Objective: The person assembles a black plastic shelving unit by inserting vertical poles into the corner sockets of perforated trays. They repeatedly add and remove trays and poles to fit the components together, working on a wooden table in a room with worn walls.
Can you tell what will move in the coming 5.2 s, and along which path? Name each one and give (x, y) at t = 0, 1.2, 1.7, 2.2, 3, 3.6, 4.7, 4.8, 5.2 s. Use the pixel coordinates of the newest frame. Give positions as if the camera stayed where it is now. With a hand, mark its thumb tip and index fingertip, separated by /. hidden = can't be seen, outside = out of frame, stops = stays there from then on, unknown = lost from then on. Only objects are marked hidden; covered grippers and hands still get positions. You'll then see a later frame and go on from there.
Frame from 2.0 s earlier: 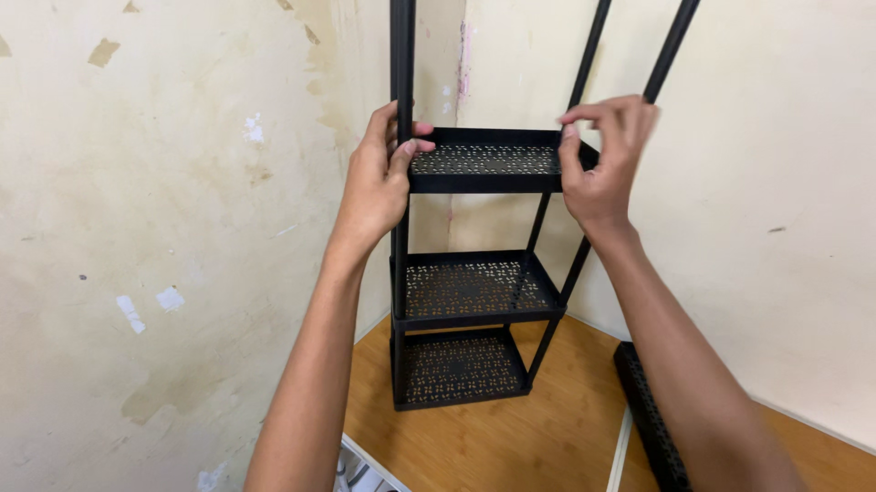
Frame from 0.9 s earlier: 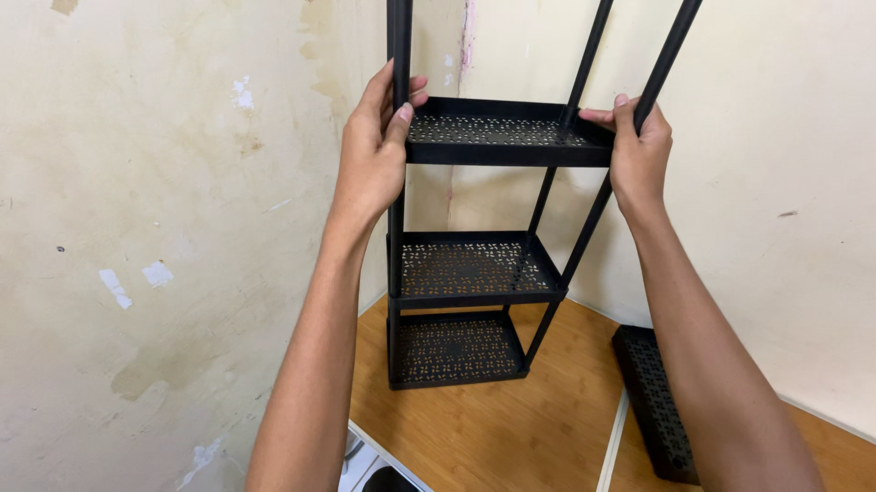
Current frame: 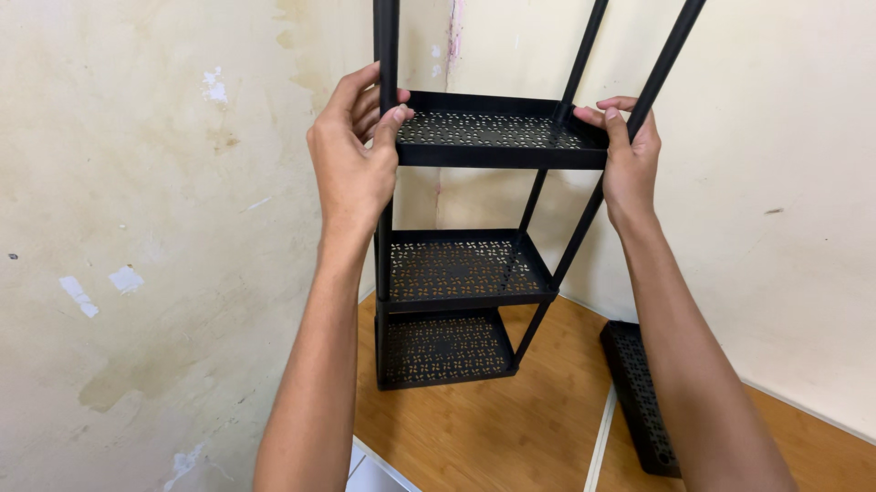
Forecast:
black plastic pole: (389, 55) (393, 83) (387, 77) (387, 59) (392, 74) stops
black plastic pole: (665, 66) (649, 96) (648, 87) stops
left hand: (397, 110)/(379, 63) (396, 116)/(387, 67) (395, 112)/(389, 65) (391, 115)/(381, 58) (401, 123)/(385, 88) (400, 121)/(381, 86) (404, 119)/(389, 97) (406, 117)/(389, 95) (404, 111)/(392, 90)
right hand: (614, 107)/(602, 106) (615, 109)/(604, 104) (610, 117)/(613, 105) (549, 131)/(536, 145) (535, 142)/(543, 153) (535, 146)/(539, 155) (536, 151)/(541, 157) (528, 161)/(538, 155) (529, 168)/(538, 158)

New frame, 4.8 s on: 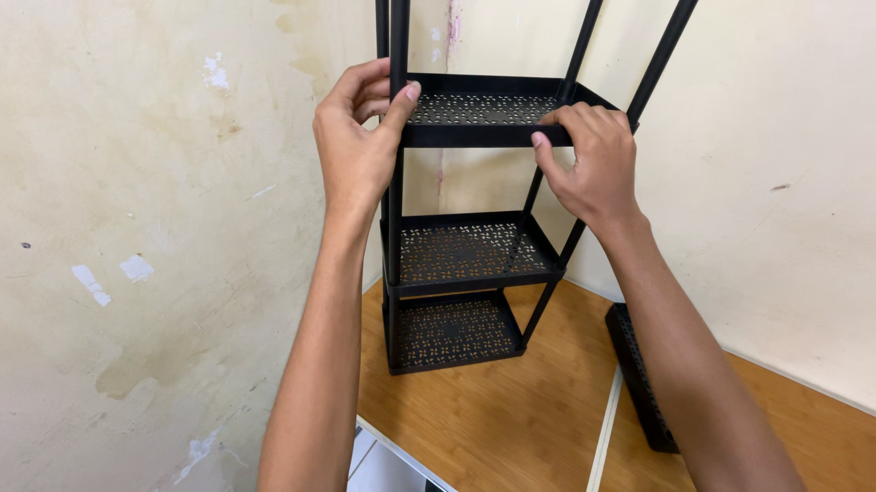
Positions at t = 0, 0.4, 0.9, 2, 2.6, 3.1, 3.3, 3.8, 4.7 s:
black plastic pole: (398, 48) (397, 49) (403, 29) (403, 34) (404, 36) (481, 51) (552, 93) (630, 223) (693, 273)
left hand: (411, 93)/(393, 70) (409, 86)/(397, 65) (415, 95)/(400, 75) (417, 94)/(405, 73) (415, 98)/(404, 70) (471, 123)/(463, 84) (515, 179)/(514, 141) (551, 254)/(545, 238) (627, 299)/(623, 270)
right hand: (536, 136)/(546, 131) (536, 145)/(546, 134) (542, 149)/(550, 137) (530, 164)/(549, 138) (531, 165)/(553, 140) (569, 152)/(562, 119) (606, 148)/(592, 111) (679, 209)/(699, 178) (671, 336)/(664, 330)

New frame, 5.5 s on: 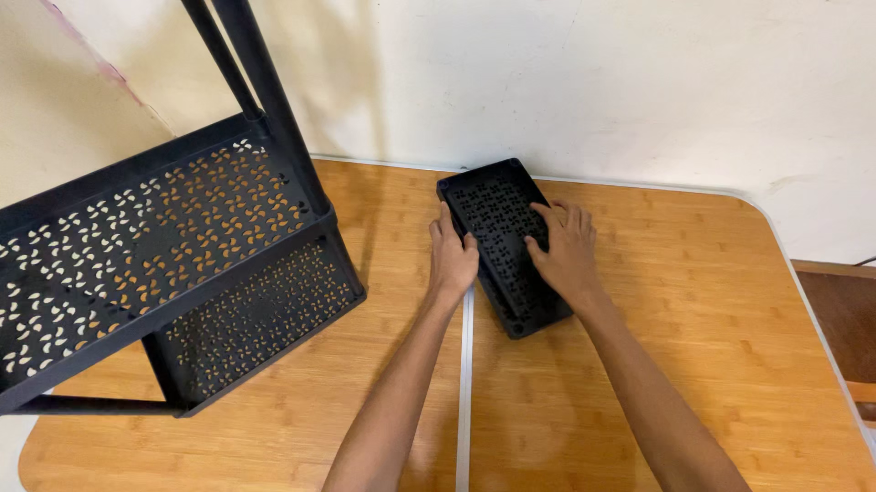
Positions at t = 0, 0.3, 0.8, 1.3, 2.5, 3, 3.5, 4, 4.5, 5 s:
black perforated tray: (506, 246) (507, 251) (521, 250) (518, 255) (496, 242) (497, 237) (463, 286) stops
left hand: (469, 236)/(440, 207) (455, 231)/(434, 202) (481, 235)/(454, 208) (474, 236)/(450, 208) (449, 212)/(438, 184) (451, 219)/(436, 194) (394, 218)/(401, 183) unknown
right hand: (527, 239)/(538, 207) (541, 236)/(547, 206) (570, 224)/(561, 201) (560, 232)/(556, 206) (540, 218)/(538, 195) (534, 222)/(545, 194) (467, 178)/(461, 133) outside unknown

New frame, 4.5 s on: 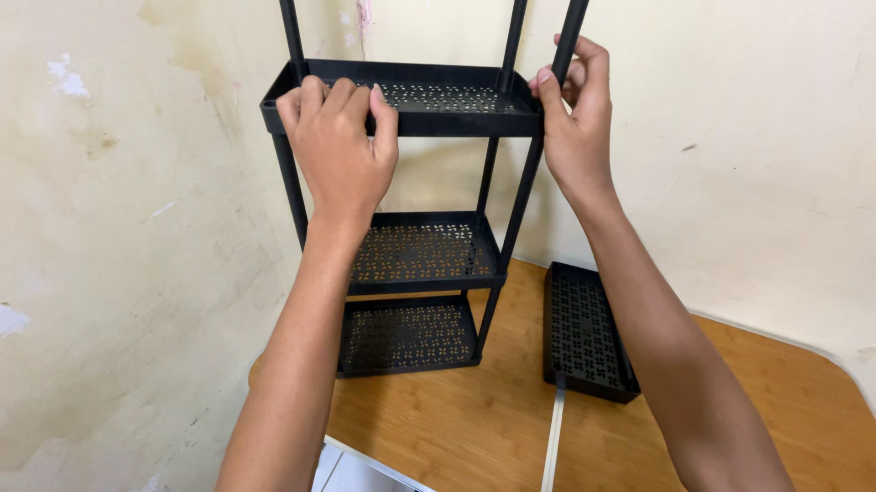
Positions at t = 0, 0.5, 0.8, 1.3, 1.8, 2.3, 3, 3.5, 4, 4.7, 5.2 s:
black plastic pole: (565, 48) (572, 42) (576, 34) (572, 27) (569, 25) (567, 29) (567, 24) (572, 23) (574, 18) (576, 19) (568, 29)
left hand: (377, 90)/(371, 115) (369, 107)/(369, 116) (422, 87)/(414, 117) (424, 92)/(414, 124) (423, 92)/(414, 126) (423, 88)/(414, 119) (421, 88)/(415, 119) (423, 88)/(416, 120) (424, 87)/(417, 118) (425, 85)/(418, 117) (440, 92)/(412, 129)
right hand: (549, 68)/(553, 39) (563, 30)/(544, 42) (564, 25)/(545, 47) (586, 3)/(554, 56) (570, 16)/(543, 41) (534, 80)/(549, 73) (537, 78)/(545, 67) (559, 7)/(552, 65) (566, 2)/(555, 49) (542, 80)/(548, 55) (535, 78)/(569, 66)

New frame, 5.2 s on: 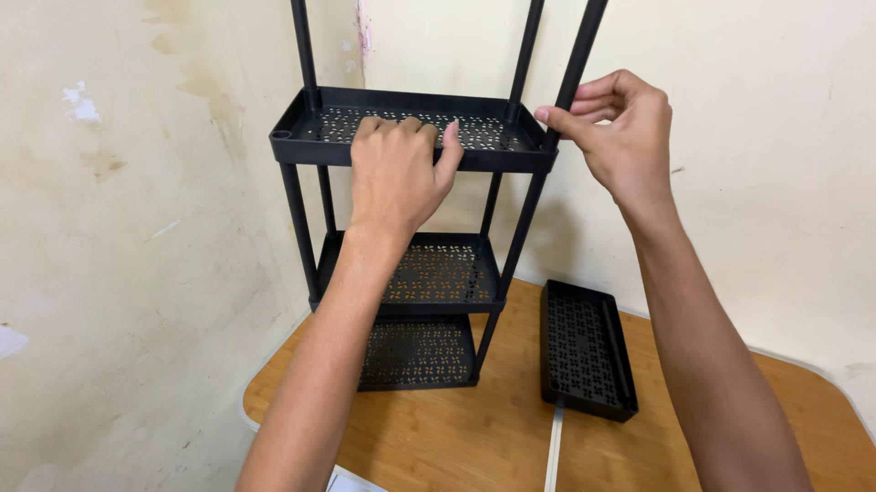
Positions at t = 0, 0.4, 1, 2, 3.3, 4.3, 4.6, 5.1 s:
black plastic pole: (575, 68) (572, 72) (574, 86) (571, 73) (569, 70) (571, 73) (568, 73) (571, 54)
left hand: (453, 122)/(425, 156) (451, 120)/(432, 149) (450, 119)/(432, 153) (444, 115)/(429, 146) (441, 112)/(430, 142) (441, 116)/(428, 146) (439, 119)/(426, 146) (440, 111)/(424, 139)
right hand: (543, 111)/(575, 101) (549, 105)/(560, 92) (555, 111)/(566, 100) stops

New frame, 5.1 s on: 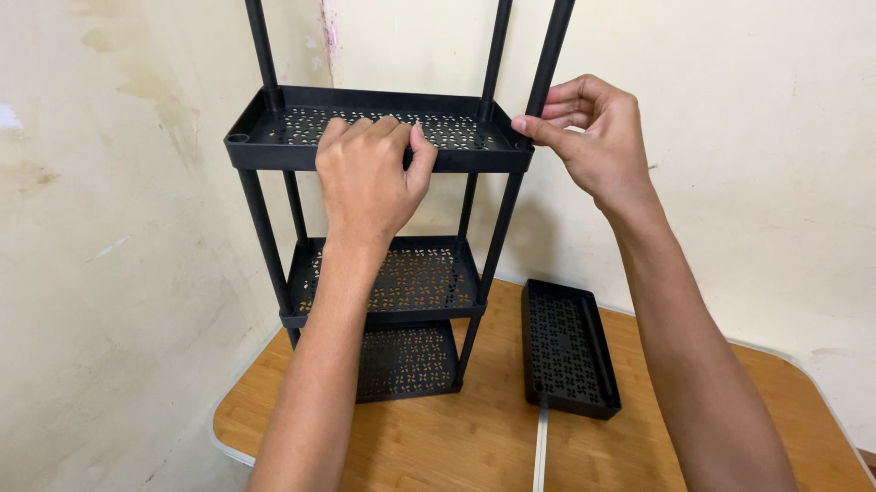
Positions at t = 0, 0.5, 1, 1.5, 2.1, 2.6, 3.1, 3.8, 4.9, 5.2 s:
black plastic pole: (546, 66) (540, 69) (537, 78) (539, 83) (536, 90) (535, 93) (537, 90) (541, 94) (555, 106) (601, 120)
left hand: (416, 124)/(401, 151) (441, 121)/(410, 157) (439, 130)/(417, 158) (441, 129)/(417, 156) (439, 128)/(418, 156) (439, 125)/(419, 154) (440, 123)/(421, 152) (440, 124)/(418, 158) (448, 123)/(436, 147) (501, 147)/(508, 100)
right hand: (522, 122)/(541, 109) (511, 125)/(532, 116) (506, 128)/(532, 114) (509, 134)/(534, 113) (515, 133)/(526, 110) (526, 124)/(530, 94) (520, 129)/(535, 103) (521, 128)/(539, 106) (551, 134)/(586, 59) (578, 174)/(618, 91)

